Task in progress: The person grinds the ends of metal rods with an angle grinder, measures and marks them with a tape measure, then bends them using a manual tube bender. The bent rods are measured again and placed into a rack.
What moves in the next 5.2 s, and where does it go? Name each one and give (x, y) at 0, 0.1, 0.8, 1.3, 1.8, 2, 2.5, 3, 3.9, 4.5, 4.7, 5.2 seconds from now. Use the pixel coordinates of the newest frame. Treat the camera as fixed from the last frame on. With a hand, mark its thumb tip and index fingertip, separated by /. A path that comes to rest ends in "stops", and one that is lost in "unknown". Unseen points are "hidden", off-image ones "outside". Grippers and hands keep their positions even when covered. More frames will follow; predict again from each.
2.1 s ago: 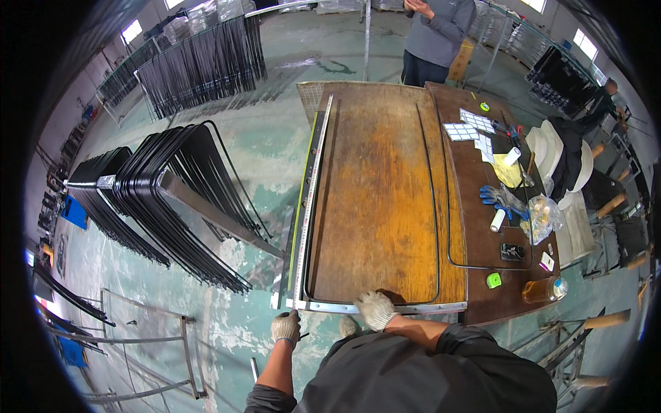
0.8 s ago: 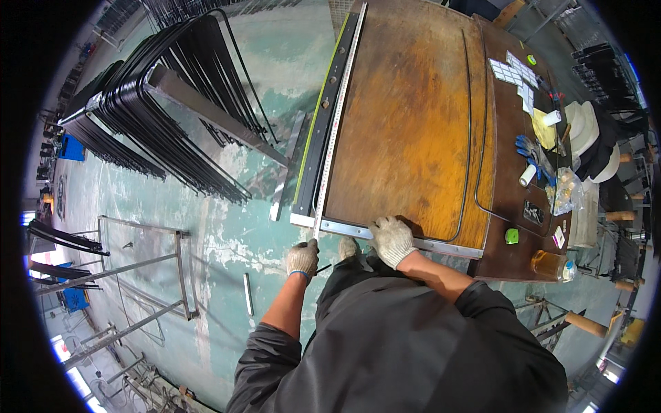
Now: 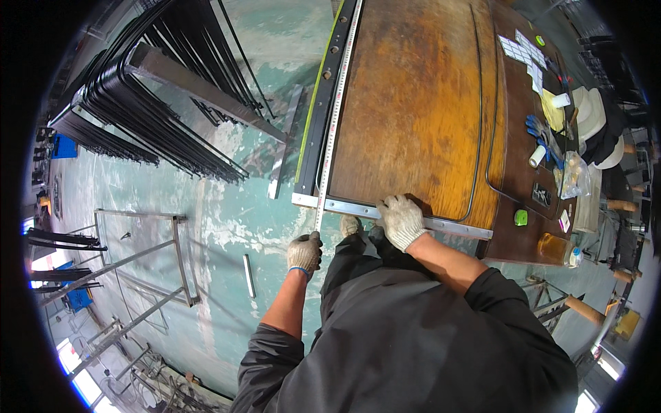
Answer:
silver tape measure: (311, 242) (312, 240) (404, 233) (414, 252) (421, 259) (422, 260) (422, 270) (427, 244) (425, 246) (429, 244) (428, 238) (407, 158)
black U-shaped bent rod: (372, 205) (372, 204) (392, 203) (398, 204) (377, 204) (375, 204) (380, 205) (385, 206) (393, 207) (399, 207) (395, 207) (441, 208)
left hand: (316, 232)/(319, 244) (317, 232)/(319, 244) (407, 226)/(405, 236) (418, 250)/(413, 251) (430, 257)/(421, 258) (432, 259)/(424, 259) (429, 276)/(425, 262) (422, 261)/(417, 253) (420, 270)/(417, 260) (426, 274)/(421, 262) (426, 280)/(422, 264) (407, 191)/(394, 188)
right hand: (380, 221)/(382, 205) (381, 216)/(382, 206) (445, 188)/(446, 177) (439, 215)/(433, 197) (411, 216)/(408, 207) (405, 215)/(405, 209) (403, 219)/(404, 215) (407, 221)/(407, 213) (408, 222)/(409, 214) (410, 222)/(412, 215) (405, 223)/(405, 216) (459, 197)/(456, 191)

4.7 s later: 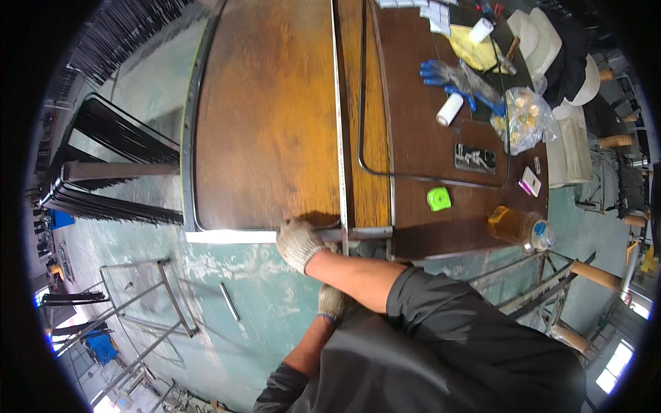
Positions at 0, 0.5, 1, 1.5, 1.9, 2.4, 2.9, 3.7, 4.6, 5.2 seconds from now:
silver tape measure: (345, 246) (285, 172) (256, 166) (252, 181) (252, 181) (252, 181) (252, 181) (252, 181) hidden hidden
black U-shaped bent rod: (268, 229) (254, 234) (282, 218) (309, 206) (351, 203) (418, 180) (422, 180) (406, 223) (182, 395) (145, 387)
black U-shaped bent rod: (438, 180) (438, 180) (438, 180) (438, 180) (438, 180) (438, 180) (429, 166) (409, 206) outside (141, 396)
left hand: (351, 291)/(346, 274) (300, 205)/(289, 204) (260, 162)/(251, 168) (216, 183)/(208, 184) (255, 158)/(248, 155) (327, 131)/(323, 127) (347, 126)/(342, 122) (300, 131)/(299, 143) (164, 392)/(173, 388) (180, 412)/(179, 407)
right hand: (286, 242)/(290, 234) (272, 216)/(278, 208) (341, 189)/(354, 186) (385, 139)/(382, 145) (466, 143)/(458, 147) (502, 141)/(494, 144) (498, 148)/(498, 154) (522, 162)/(514, 174) (114, 334)/(96, 315) (103, 384)/(99, 378)

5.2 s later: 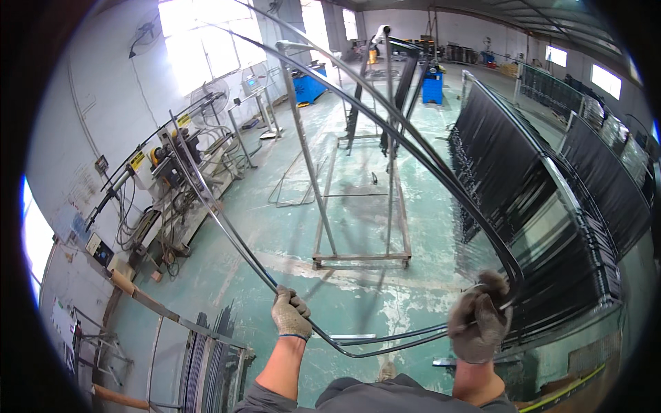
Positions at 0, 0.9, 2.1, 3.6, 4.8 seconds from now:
black U-shaped bent rod: (405, 346) (210, 169) (256, 95) (299, 63) (323, 69)
black U-shaped bent rod: (398, 337) (201, 157) (253, 89) (297, 61) (315, 63)
left hand: (277, 285)/(290, 294) (225, 211)/(225, 216) (250, 135)/(252, 130) (300, 90)/(300, 90) (291, 115)/(291, 117)
right hand: (487, 300)/(483, 272) (191, 206)/(192, 210) (247, 92)/(245, 94) (296, 40)/(297, 41) (328, 51)/(327, 54)

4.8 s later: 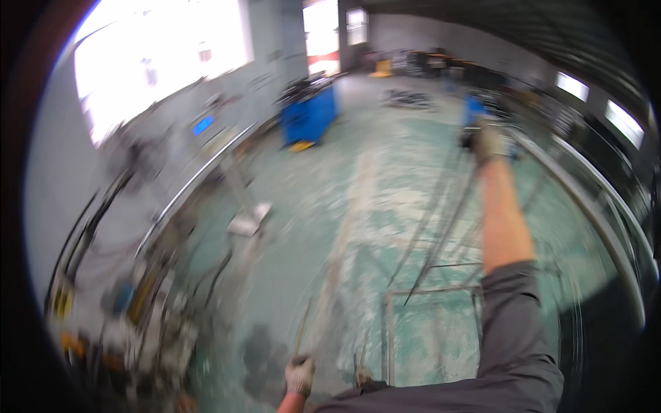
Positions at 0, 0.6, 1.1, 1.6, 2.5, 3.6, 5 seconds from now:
black U-shaped bent rod: (454, 212) outside hidden hidden hidden hidden hidden
black U-shaped bent rod: (462, 212) outside hidden hidden hidden hidden hidden
left hand: (312, 360)/(312, 358) outside outside unknown
right hand: (475, 115)/(466, 127) (306, 322)/(307, 327) (285, 398)/(289, 396) outside unknown

